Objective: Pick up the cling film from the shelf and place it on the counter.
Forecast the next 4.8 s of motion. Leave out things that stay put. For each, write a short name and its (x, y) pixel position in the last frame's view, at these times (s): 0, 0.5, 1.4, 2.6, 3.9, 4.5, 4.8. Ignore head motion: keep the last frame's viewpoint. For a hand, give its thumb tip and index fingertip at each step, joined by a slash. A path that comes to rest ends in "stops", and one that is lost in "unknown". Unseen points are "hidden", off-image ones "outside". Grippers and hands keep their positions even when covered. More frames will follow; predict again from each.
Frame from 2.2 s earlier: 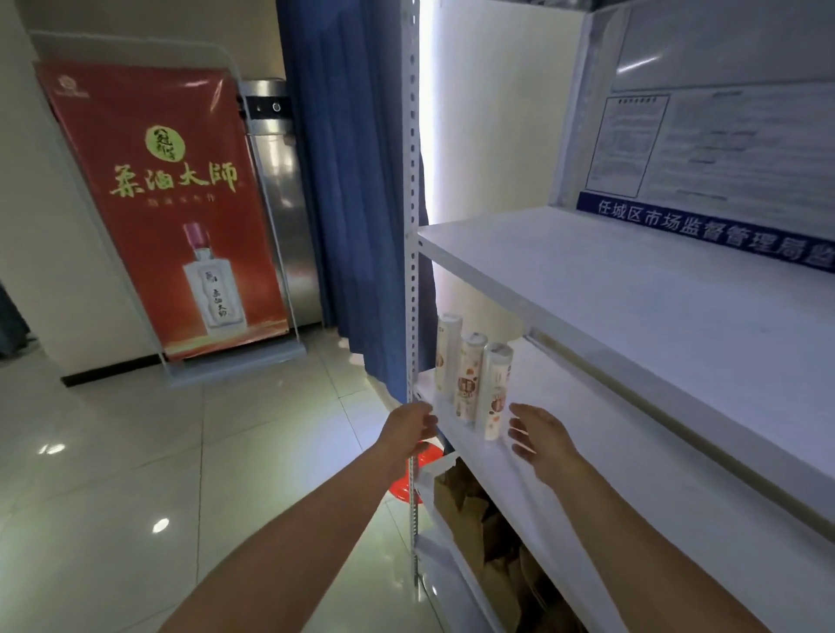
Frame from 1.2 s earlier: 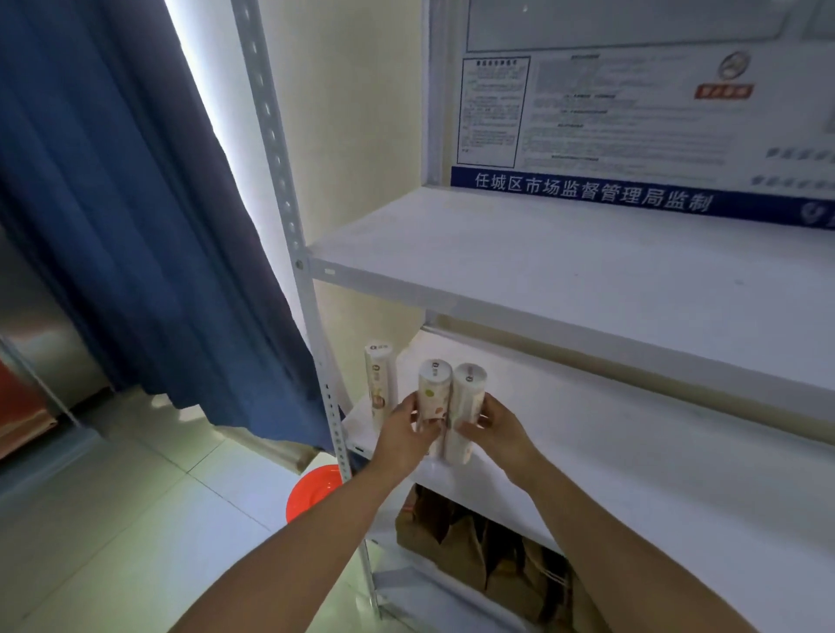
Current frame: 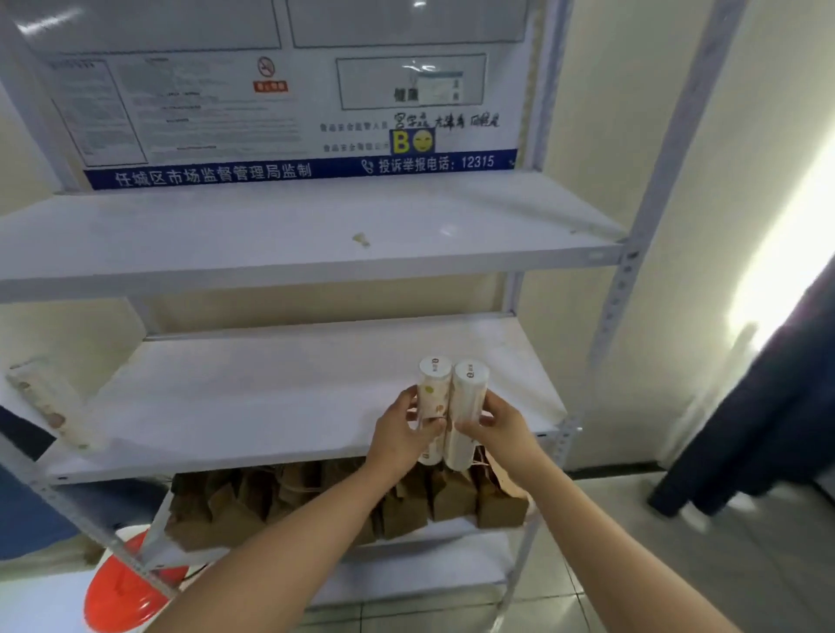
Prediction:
patterned cling film roll: (433, 409) (629, 428) (785, 405) outside outside outside outside
white cling film roll: (465, 415) (671, 449) outside outside outside outside outside
left hand: (446, 419)/(427, 388) (646, 447)/(626, 410) (792, 427)/(781, 398) outside outside outside outside
right hand: (456, 420)/(457, 394) (662, 455)/(670, 431) (830, 443)/outside outside outside outside outside

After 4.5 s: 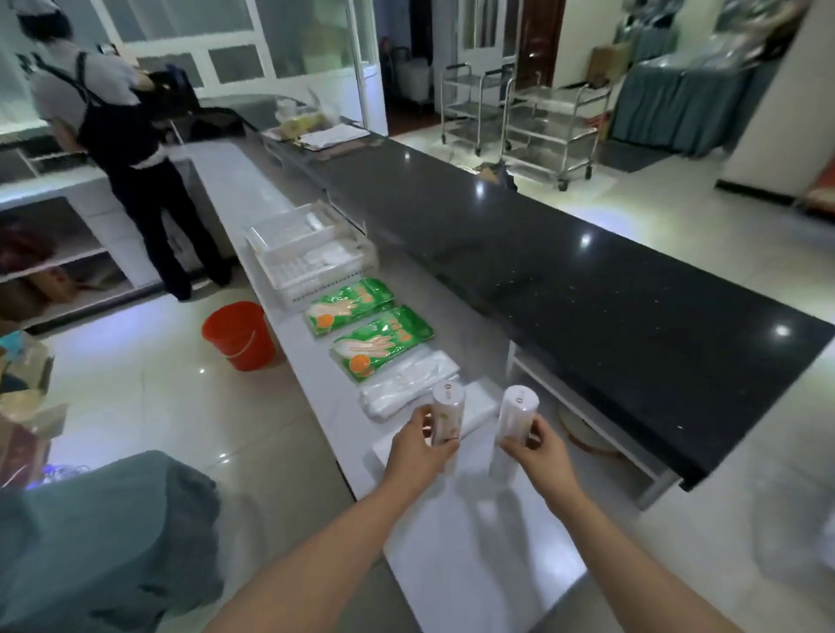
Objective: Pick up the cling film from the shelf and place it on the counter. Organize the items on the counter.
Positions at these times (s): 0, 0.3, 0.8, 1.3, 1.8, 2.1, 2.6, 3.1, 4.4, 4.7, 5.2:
patterned cling film roll: (447, 420) (505, 425) (556, 465) (565, 476) (585, 453) (583, 458) (583, 465) stops
white cling film roll: (513, 429) (560, 450) (591, 504) (597, 512) (612, 479) (608, 485) (614, 499) stops
long bundle of white plastic bags: (470, 407) (470, 407) (470, 407) (470, 407) (470, 407) (470, 407) (470, 407) (434, 429) (470, 473) (478, 485) (480, 485)
long bundle of white plastic bags: hidden hidden hidden hidden hidden hidden hidden hidden (441, 432) (450, 447) (455, 447)
left hand: (457, 444)/(439, 416) (508, 452)/(499, 419) (543, 490)/(553, 454) (556, 501)/(565, 461) (578, 475)/(582, 438) (572, 479)/(581, 442) (516, 453)/(525, 433) (441, 411)/(450, 397) (439, 442)/(461, 423) (447, 463)/(468, 441) (415, 387)/(425, 379)
right hand: (503, 444)/(510, 421) (541, 460)/(560, 440) (559, 502)/(595, 493) (569, 512)/(608, 500) (585, 483)/(619, 473) (580, 491)/(610, 481) (562, 527)/(587, 525) (456, 440)/(471, 440) (463, 475)/(482, 463) (466, 487)/(489, 478) (440, 422)/(451, 417)

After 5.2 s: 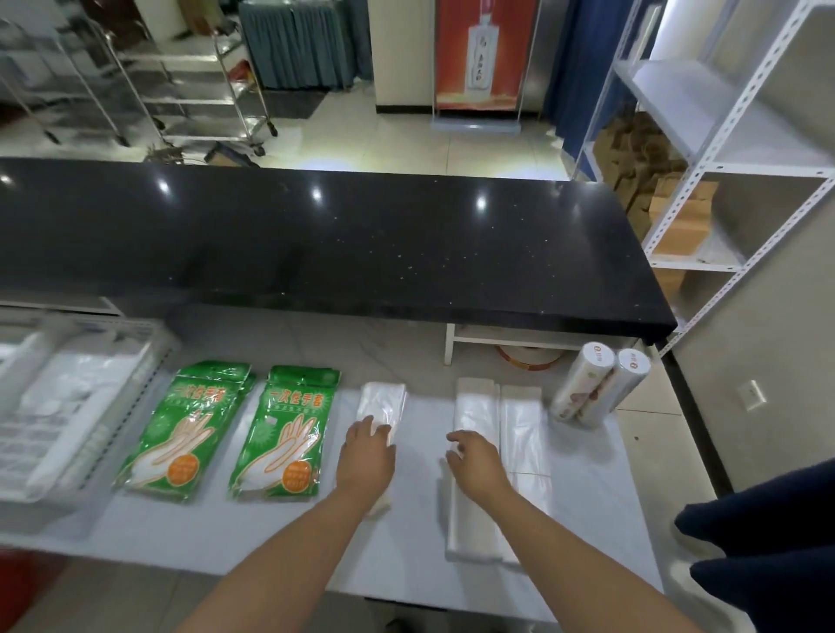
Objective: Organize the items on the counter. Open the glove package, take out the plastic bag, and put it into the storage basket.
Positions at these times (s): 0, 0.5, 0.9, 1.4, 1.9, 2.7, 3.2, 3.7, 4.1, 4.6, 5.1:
short bundle of clear plastic bags: (374, 437) (390, 443) (418, 447) (427, 447) stops
short bundle of clear plastic bags: hidden hidden (378, 431) (376, 446) stops
green glove package with clear back: (187, 429) (187, 429) (187, 429) (187, 429) (187, 429) (187, 429) (187, 429) (195, 429) (207, 423) (212, 426) (195, 379)
left hand: (389, 443)/(385, 425) (377, 449)/(383, 438) (383, 455)/(399, 443) (374, 472)/(374, 439) (379, 481)/(377, 450) (304, 456)/(320, 437) (196, 457)/(214, 433) (151, 493)/(164, 452) (161, 492)/(179, 446) (154, 507)/(183, 455) (147, 407)/(174, 412)
right hand: (452, 453)/(450, 438) (404, 451)/(404, 438) (441, 454)/(435, 461) (408, 476)/(406, 458) (419, 479)/(420, 456) (358, 458)/(366, 437) (263, 467)/(276, 444) (190, 489)/(206, 461) (176, 470)/(214, 445) (173, 472)/(188, 472) (148, 427)/(157, 412)

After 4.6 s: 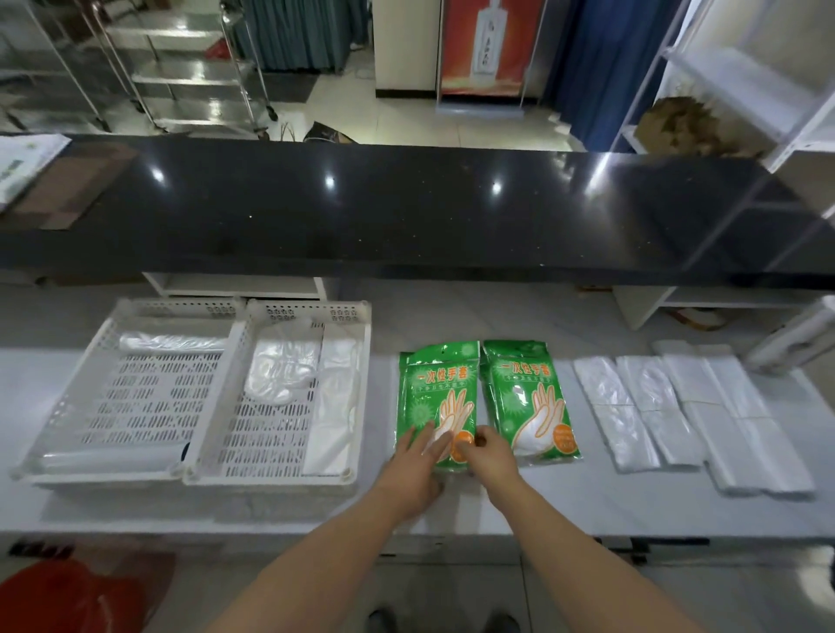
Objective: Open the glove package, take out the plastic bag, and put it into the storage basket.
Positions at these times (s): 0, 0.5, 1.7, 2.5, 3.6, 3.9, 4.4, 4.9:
green glove package with clear back: (437, 403) (439, 358) (438, 406) (437, 404) (469, 428) (476, 428) (454, 415) (452, 409)
wad of clear plastic gloves: hidden hidden hidden hidden (487, 459) (492, 460) (498, 471) (502, 479)
left hand: (436, 481)/(449, 430) (448, 382)/(460, 386) (434, 470)/(439, 432) (433, 442)/(427, 452) (471, 462)/(467, 439) (475, 438)/(478, 419) (445, 413)/(446, 391) (466, 458)/(472, 432)
right hand: (456, 445)/(462, 445) (460, 399)/(456, 386) (478, 496)/(470, 485) (459, 464)/(457, 465) (508, 486)/(503, 488) (507, 488)/(506, 494) (534, 520)/(541, 526) (522, 476)/(542, 485)

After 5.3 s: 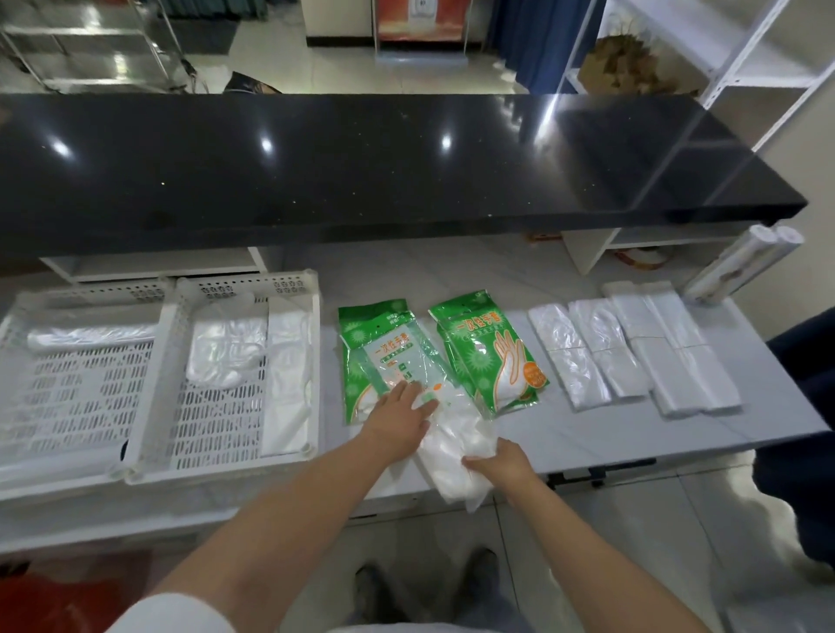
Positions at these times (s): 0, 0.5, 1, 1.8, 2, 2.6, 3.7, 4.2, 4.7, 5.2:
wad of clear plastic gloves: (457, 446) (497, 466) (491, 436) (265, 406) (234, 412) (238, 349) (217, 333) (206, 323) (222, 340) (222, 340)
left hand: (426, 416)/(432, 395) (429, 418)/(433, 397) (466, 439)/(466, 436) (255, 422)/(250, 384) (218, 406)/(221, 391) (194, 351)/(210, 341) (217, 375)/(218, 333) (218, 349)/(239, 330) (341, 364)/(353, 357) (406, 419)/(396, 402)
right hand: (462, 462)/(474, 448) (511, 493)/(517, 477) (496, 461)/(497, 440) (278, 411)/(297, 385) (247, 408)/(264, 382) (252, 350)/(259, 329) (248, 343)/(251, 324) (289, 338)/(288, 347) (423, 355)/(427, 364) (434, 413)/(429, 383)

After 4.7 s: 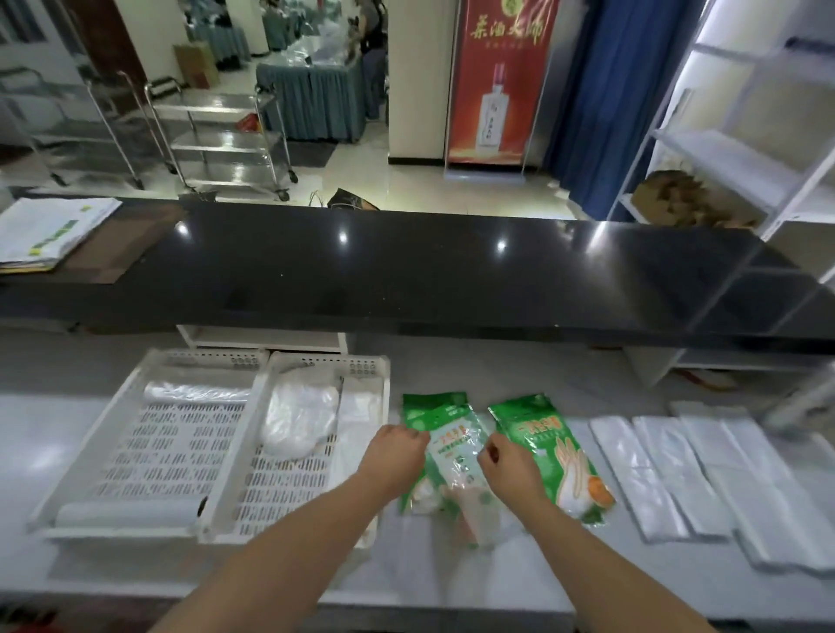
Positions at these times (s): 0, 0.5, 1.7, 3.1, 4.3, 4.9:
green glove package with clear back: (462, 467) (458, 465) (421, 383) (391, 271) stops
green glove package: (428, 446) (428, 446) (428, 446) (428, 446) (439, 451) (471, 449)
left hand: (407, 451)/(417, 446) (462, 521)/(452, 500) (380, 428)/(385, 416) (367, 299)/(365, 289) (427, 500)/(437, 468) (435, 475)/(448, 455)
right hand: (485, 454)/(489, 464) (490, 519)/(486, 484) (456, 418)/(458, 386) (447, 287)/(439, 298) (476, 480)/(474, 468) (488, 451)/(496, 457)

